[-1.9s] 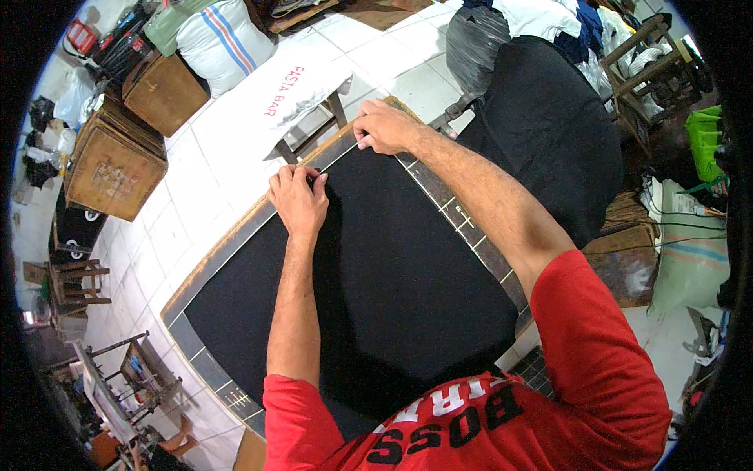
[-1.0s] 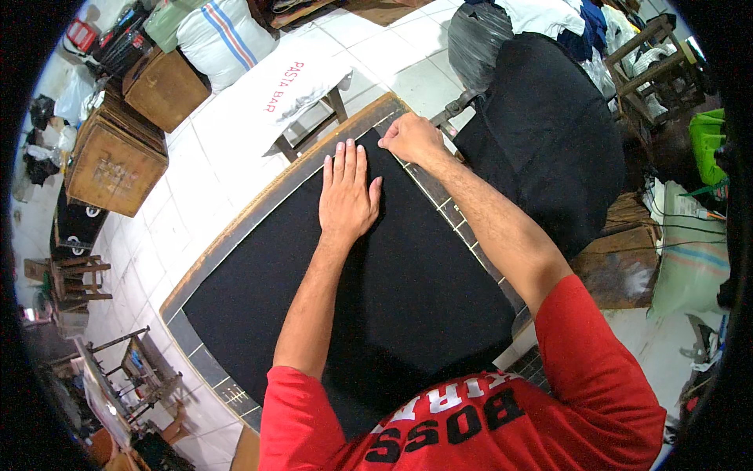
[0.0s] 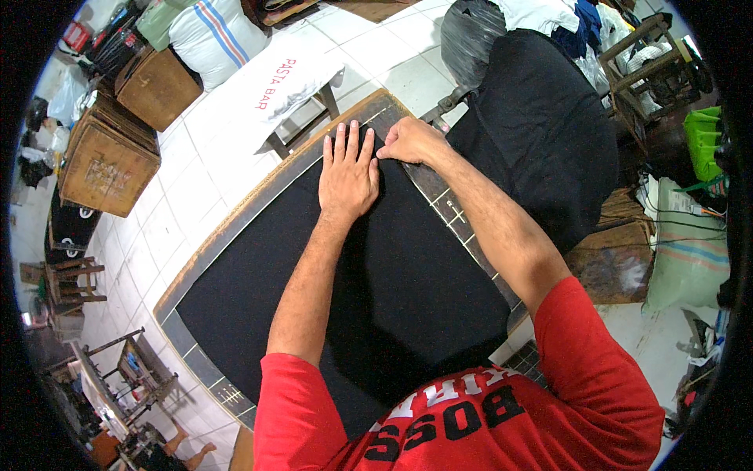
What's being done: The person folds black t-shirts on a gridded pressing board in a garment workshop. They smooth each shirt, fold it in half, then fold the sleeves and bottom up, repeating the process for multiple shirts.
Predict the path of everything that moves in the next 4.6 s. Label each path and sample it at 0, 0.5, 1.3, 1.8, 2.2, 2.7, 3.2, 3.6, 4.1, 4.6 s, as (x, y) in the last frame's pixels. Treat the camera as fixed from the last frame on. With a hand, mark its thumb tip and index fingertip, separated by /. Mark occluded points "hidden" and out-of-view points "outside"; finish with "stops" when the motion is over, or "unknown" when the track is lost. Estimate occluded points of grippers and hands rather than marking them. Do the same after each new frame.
black t-shirt: (353, 277) (344, 277) (372, 304) (361, 296) (367, 298) (367, 298) (381, 317) (372, 335) (360, 350) (346, 355)
left hand: (374, 161)/(369, 131) (421, 221)/(419, 188) (486, 317)/(490, 288) (411, 349)/(418, 314) (342, 188)/(325, 149) (410, 220)/(398, 180) (447, 354)/(442, 320) (441, 373)/(417, 351) (424, 382)/(419, 377) (431, 381)/(421, 382)
right hand: (385, 153)/(399, 153) (430, 200)/(440, 187) (494, 304)/(506, 283) (523, 286)/(536, 271) (455, 286)/(465, 254) (524, 272)/(543, 250) (532, 308)/(544, 288) (509, 308)/(517, 289) (452, 374)/(448, 365) (447, 361)/(452, 351)

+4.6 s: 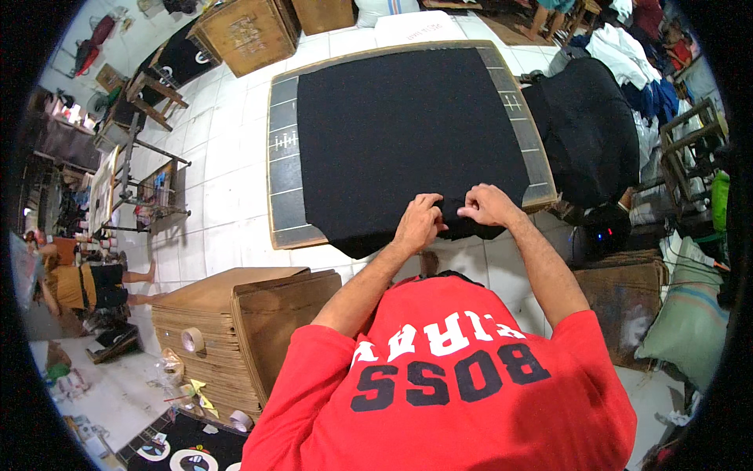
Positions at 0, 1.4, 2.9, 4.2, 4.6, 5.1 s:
black t-shirt: (402, 141) (381, 127) (409, 136) stops
gridded wooden pressing board: (288, 330) (288, 330) (286, 361) (284, 342) (234, 247) (318, 150)
left hand: (444, 228)/(436, 221) (393, 225)/(362, 212) (397, 367)/(388, 370) (351, 404)/(347, 394) (292, 314)/(303, 306) (275, 270)/(282, 270)
right hand: (465, 214)/(472, 209) (372, 54)/(390, 62) (257, 296)/(246, 284) (238, 290)/(235, 274) (473, 397)/(469, 235) (516, 210)/(517, 181)

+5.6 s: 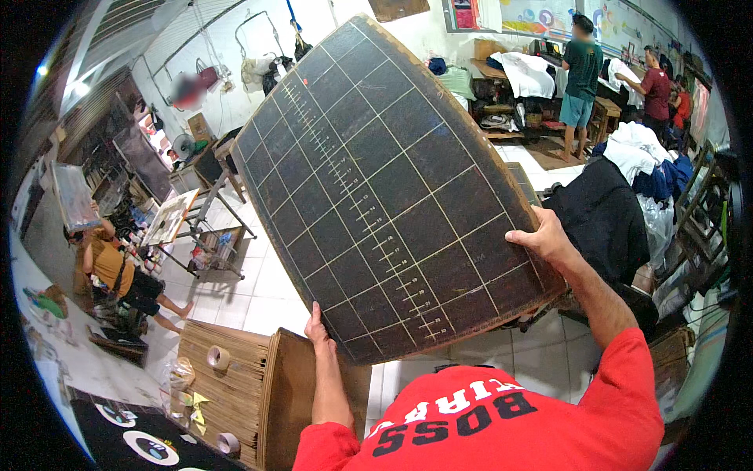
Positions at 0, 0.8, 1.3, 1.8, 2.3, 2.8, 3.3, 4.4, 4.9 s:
gridded wooden pressing board: (382, 200) (251, 217) (219, 236) (301, 235) (346, 350) (388, 437) outside outside hidden
gridded wooden pressing board: (296, 394) (296, 394) (296, 394) (296, 394) (296, 394) (296, 394) (296, 394) (313, 413) (344, 420)
left hand: (314, 301)/(322, 307) (320, 291)/(343, 293) (314, 298)/(337, 305) (317, 317)/(339, 330) (388, 427)/(408, 437) outside outside outside outside
right hand: (509, 235)/(512, 221) (300, 358)/(271, 254) (243, 373)/(204, 283) (277, 313)/(260, 223) (309, 311)/(310, 285) (367, 425)/(355, 418) (404, 353)/(401, 352) (301, 332)/(311, 320) (324, 346)/(328, 350)

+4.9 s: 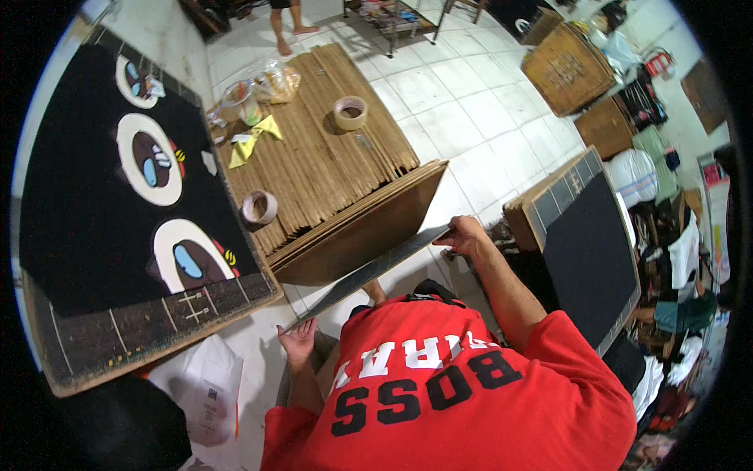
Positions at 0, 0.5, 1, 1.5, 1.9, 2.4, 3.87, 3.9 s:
gridded wooden pressing board: (371, 273) (554, 230) (653, 266) (659, 251) (663, 250) (603, 275) (592, 279) (591, 279)
left hand: (278, 323)/(302, 317) (404, 269)/(413, 268) (543, 205)/(542, 212) (555, 207)/(554, 209) (500, 92)/(549, 112) (482, 140)/(494, 153) (484, 169)/(480, 172) (485, 164)/(482, 172)
right hand: (448, 221)/(444, 225) (629, 258)/(628, 252) (630, 397)/(641, 381) (613, 389)/(616, 378) (592, 372)/(590, 371) (576, 389)/(568, 387) (578, 360)/(581, 359) (578, 360)/(579, 359)

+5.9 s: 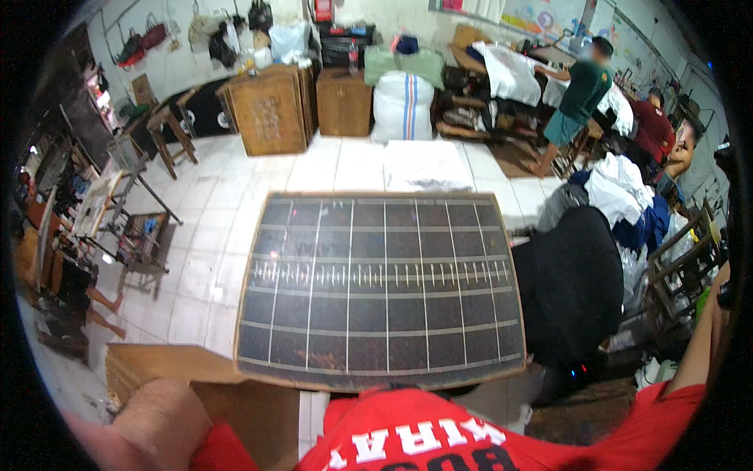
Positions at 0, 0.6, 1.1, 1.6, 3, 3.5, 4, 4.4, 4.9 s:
gridded wooden pressing board: (379, 286) (379, 286) (379, 286) (379, 286) (379, 286) (379, 286) (397, 281) (395, 279) (416, 275)
right hand: (457, 217)/(456, 201) (459, 239)/(460, 226) (493, 246)/(493, 226) (470, 249)/(469, 220) (654, 408)/(672, 380) unknown

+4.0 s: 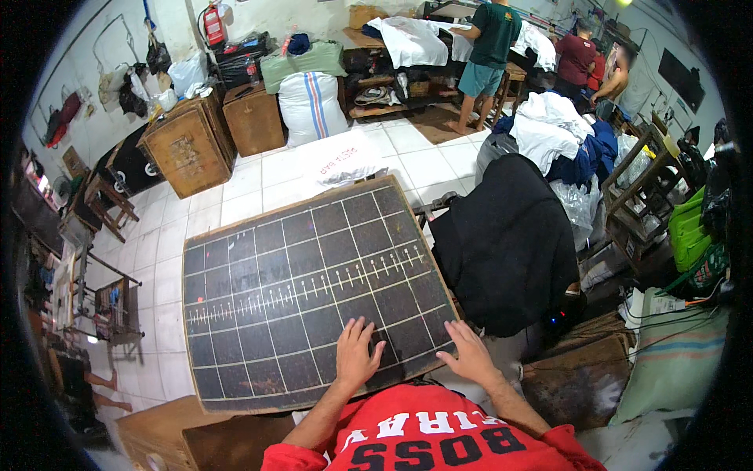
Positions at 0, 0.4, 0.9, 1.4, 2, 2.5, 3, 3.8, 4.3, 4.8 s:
gridded wooden pressing board: (312, 294) (309, 294) (321, 287) (363, 293) stops
black t-shirt: (506, 245) (506, 245) (506, 245) (506, 245) (506, 245) (509, 248) (513, 251) (514, 249) (516, 245) (522, 244)
left hand: (384, 345)/(372, 326) (384, 337)/(368, 310) (374, 334)/(362, 311) (393, 331)/(384, 315) (472, 332)/(466, 330) (484, 326)/(479, 330) (489, 315)/(492, 312) (478, 312)/(495, 316) (500, 308)/(498, 320) (513, 294)/(509, 290)
right hand: (438, 357)/(448, 325) (437, 337)/(455, 309) (433, 336)/(450, 309) (497, 334)/(498, 334) (499, 334)/(503, 331) (519, 336)/(517, 342) (514, 337)/(515, 327) (506, 337)/(506, 330) (528, 313)/(529, 310) (576, 271)/(560, 263)

